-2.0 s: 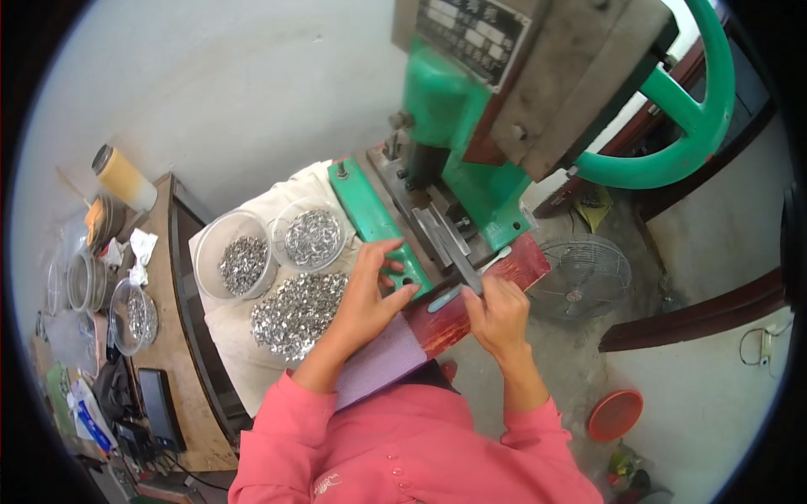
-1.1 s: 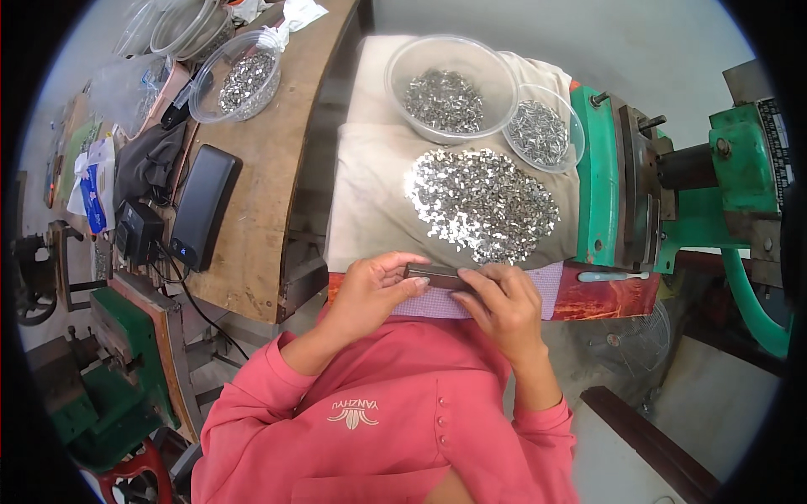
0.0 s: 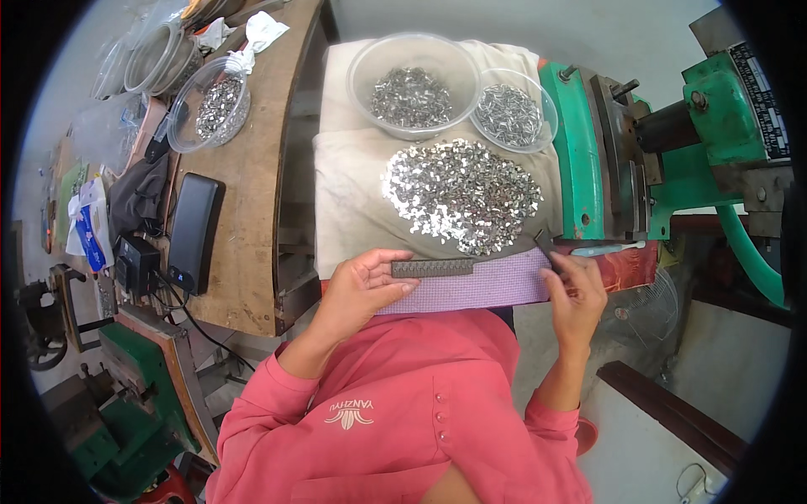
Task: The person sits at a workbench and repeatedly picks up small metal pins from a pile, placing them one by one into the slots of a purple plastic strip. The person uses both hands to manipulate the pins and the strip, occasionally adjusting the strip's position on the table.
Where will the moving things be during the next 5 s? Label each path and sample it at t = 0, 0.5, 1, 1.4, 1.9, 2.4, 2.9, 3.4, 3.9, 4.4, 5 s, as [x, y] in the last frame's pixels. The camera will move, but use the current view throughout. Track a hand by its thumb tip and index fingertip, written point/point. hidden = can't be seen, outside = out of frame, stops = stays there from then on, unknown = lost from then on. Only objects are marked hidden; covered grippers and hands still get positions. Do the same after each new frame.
slotted dark metal jig bar: [431, 267] [426, 264] [419, 275] [414, 277] [405, 216] [400, 61] [450, 250] [436, 281] [437, 279] [433, 279] [442, 276]
left hand: [407, 287]/[410, 254] [404, 285]/[407, 250] [376, 249]/[404, 262] [382, 259]/[407, 269] [353, 224]/[379, 215] [380, 71]/[387, 47] [398, 237]/[424, 244] [386, 264]/[411, 275] [386, 286]/[392, 272] [395, 288]/[398, 271] [409, 283]/[401, 276]
right hand: [540, 273]/[553, 255] [432, 279]/[428, 253] [429, 286]/[424, 261] [430, 285]/[419, 263] [459, 265]/[466, 221] [497, 273]/[515, 239] [475, 264]/[501, 212] [446, 294]/[448, 269] [446, 293]/[447, 268] [443, 291]/[444, 270] [453, 278]/[453, 267]

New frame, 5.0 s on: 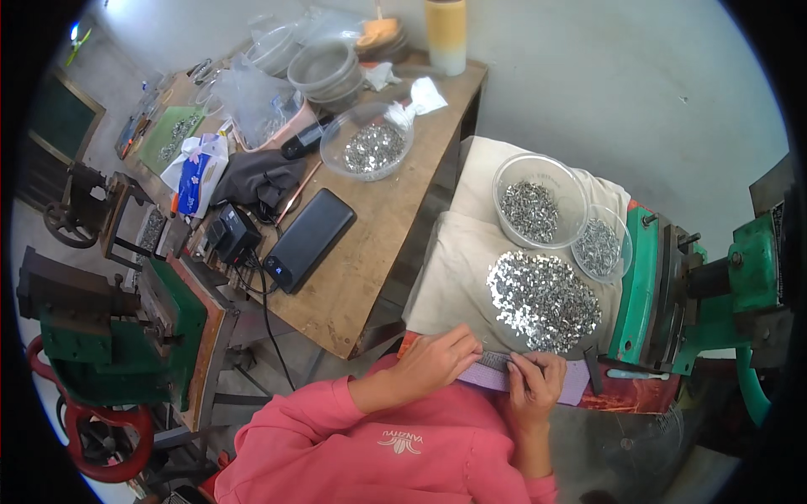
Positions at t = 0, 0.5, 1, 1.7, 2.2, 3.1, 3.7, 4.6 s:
left hand: [476, 357]/[473, 350] [405, 271]/[414, 256] [282, 41]/[276, 41] [330, 13]/[334, 4] [312, 44]/[310, 40] [453, 337]/[460, 331] [469, 370]/[473, 351] [461, 374]/[467, 357]
right hand: [509, 366]/[515, 356] [509, 364]/[515, 354] [509, 363]/[513, 356] [509, 361]/[512, 354] [507, 361]/[511, 355] [500, 339]/[501, 330] [495, 345]/[495, 342] [565, 329]/[570, 325]

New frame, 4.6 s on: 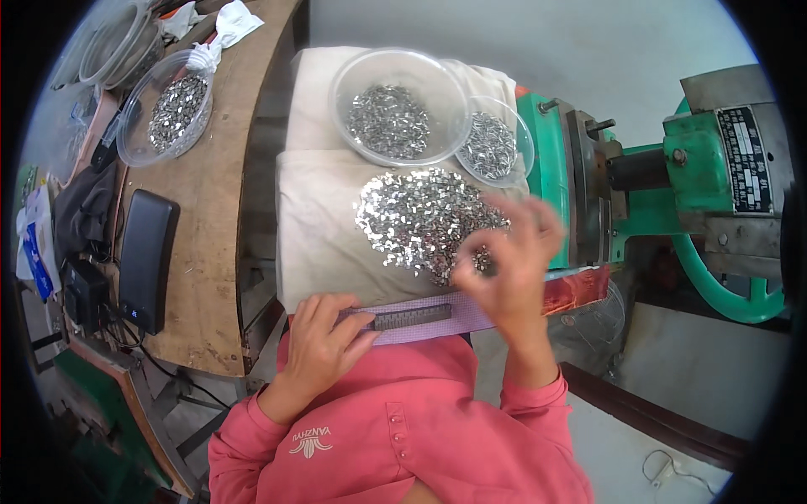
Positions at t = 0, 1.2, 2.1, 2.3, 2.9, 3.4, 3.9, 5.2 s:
left hand: [370, 334]/[367, 317] [370, 304]/[370, 297] [383, 327]/[382, 308] [381, 325]/[382, 308] [372, 313]/[372, 308] [360, 294]/[358, 286] [364, 290]/[368, 281] [391, 321]/[388, 313]
right hand: [471, 253]/[477, 250] [402, 273]/[407, 268] [426, 310]/[428, 304] [405, 319]/[404, 312] [399, 265]/[402, 261] [416, 312]/[417, 303] [398, 262]/[396, 255] [420, 314]/[422, 308]

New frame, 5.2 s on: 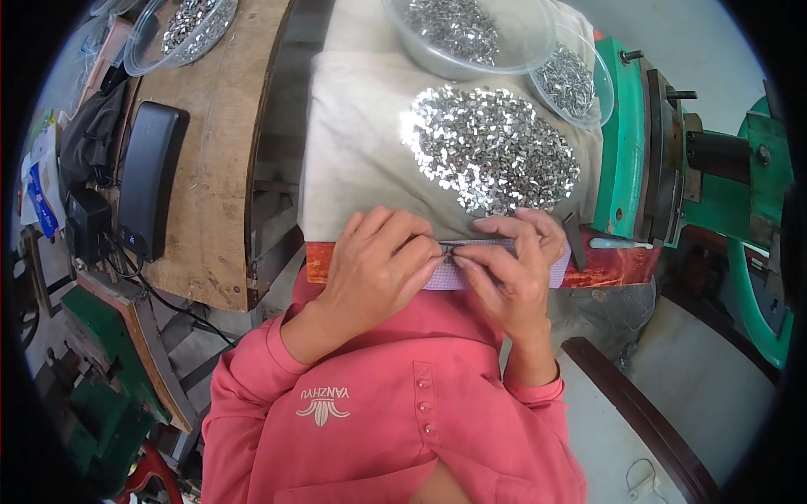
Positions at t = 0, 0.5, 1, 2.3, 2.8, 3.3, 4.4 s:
slotted dark metal jig bar: [449, 253] [449, 260] [453, 262] [462, 265] stops
left hand: [429, 262]/[427, 252] [423, 275]/[424, 249] [429, 271]/[428, 257] [441, 212]/[442, 200] [417, 208]/[416, 201] [423, 204]/[423, 196] [437, 269]/[441, 256]
right hand: [463, 258]/[468, 251] [468, 215]/[470, 210] [471, 223]/[473, 217] [474, 220]/[481, 218] [476, 238]/[484, 235] [478, 227]/[482, 219] [485, 233]/[490, 229]

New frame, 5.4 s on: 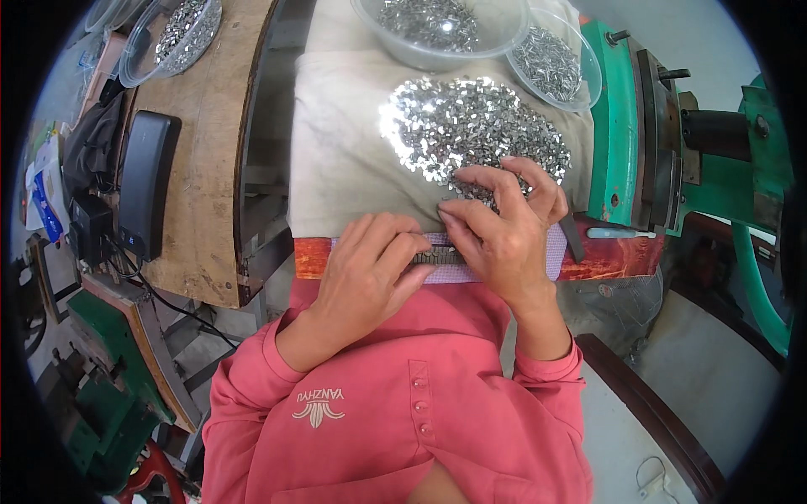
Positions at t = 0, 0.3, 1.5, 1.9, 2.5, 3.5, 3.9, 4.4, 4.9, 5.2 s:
left hand: [424, 270]/[421, 249] [426, 272]/[426, 246] [423, 266]/[424, 259] [430, 265]/[433, 255] [426, 262]/[430, 246] [407, 195]/[401, 196] [399, 215]/[390, 209] [405, 264]/[404, 257] [417, 269]/[422, 259] [425, 271]/[425, 253]
right hand: [454, 218]/[455, 211] [474, 233]/[478, 228] [456, 219]/[460, 214] [463, 266]/[466, 260] [458, 266]/[460, 262] [472, 200]/[467, 194] [458, 201]/[455, 194] [477, 245]/[486, 244] [474, 220]/[474, 211] [464, 215]/[468, 207]

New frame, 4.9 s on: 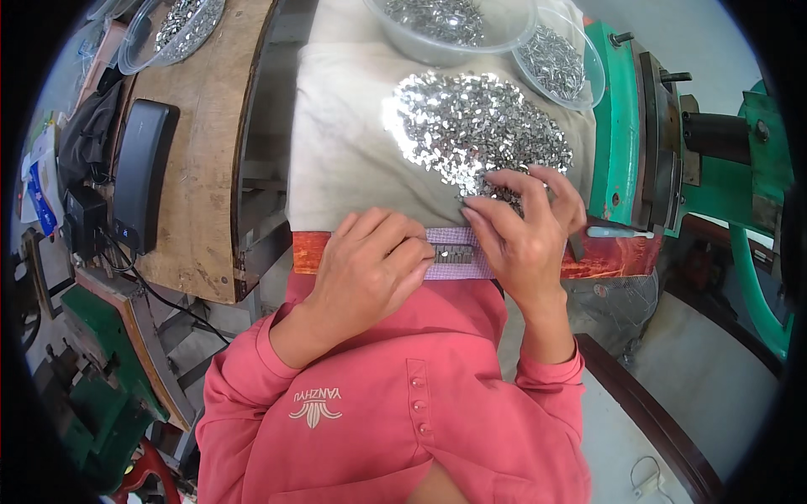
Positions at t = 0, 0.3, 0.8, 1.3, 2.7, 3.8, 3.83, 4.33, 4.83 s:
left hand: [418, 265]/[422, 255] [425, 268]/[426, 248] [434, 266]/[433, 248] [420, 265]/[420, 248] [422, 214]/[420, 203] [409, 263]/[406, 250] [410, 264]/[408, 249] [420, 268]/[417, 248] [421, 268]/[420, 247]
right hand: [475, 216]/[476, 207] [465, 211]/[470, 203] [463, 214]/[464, 204] [460, 253]/[464, 244] [486, 251]/[490, 243] [482, 249]/[484, 242] [480, 255]/[482, 248] [465, 264]/[463, 258] [451, 272]/[445, 260]

